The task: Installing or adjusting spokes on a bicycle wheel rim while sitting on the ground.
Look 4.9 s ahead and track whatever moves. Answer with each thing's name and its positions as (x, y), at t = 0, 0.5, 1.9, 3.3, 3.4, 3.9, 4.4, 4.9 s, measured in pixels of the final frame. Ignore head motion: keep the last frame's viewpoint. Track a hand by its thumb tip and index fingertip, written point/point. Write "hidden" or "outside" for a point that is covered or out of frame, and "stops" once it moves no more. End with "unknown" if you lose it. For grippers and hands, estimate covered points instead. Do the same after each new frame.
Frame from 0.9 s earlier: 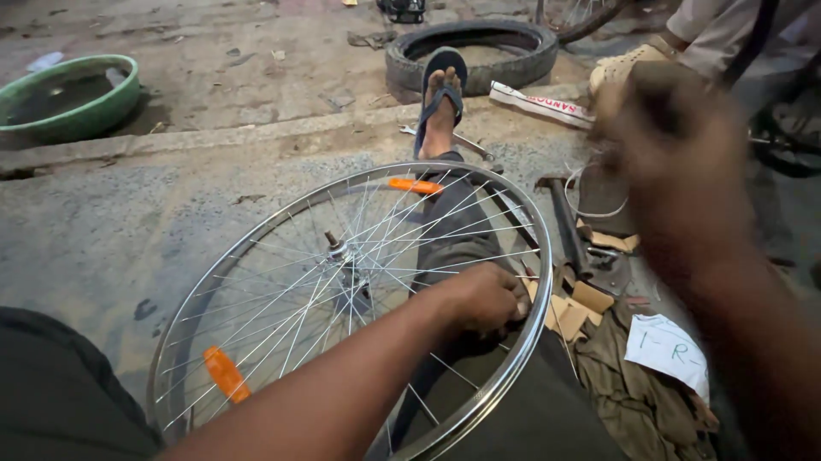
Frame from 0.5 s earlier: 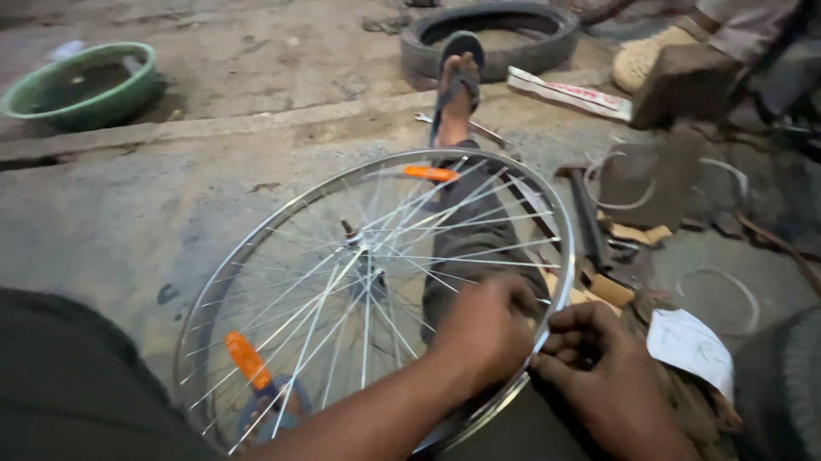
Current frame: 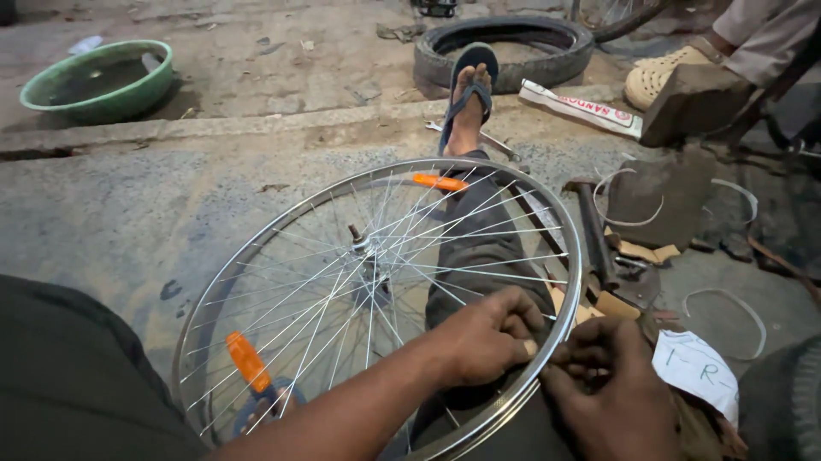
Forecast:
left hand: (532, 353)/(537, 330) (525, 337)/(535, 307) (516, 350)/(525, 322) (516, 332)/(504, 316) (518, 338)/(510, 311) (518, 338)/(512, 319) (514, 332)/(506, 322) (511, 339)/(504, 316)
right hand: (537, 360)/(580, 343) (530, 356)/(565, 327) (520, 354)/(560, 323) (516, 360)/(543, 324) (520, 359)/(545, 323) (526, 360)/(549, 323) (527, 355)/(555, 326) (538, 321)/(565, 300)

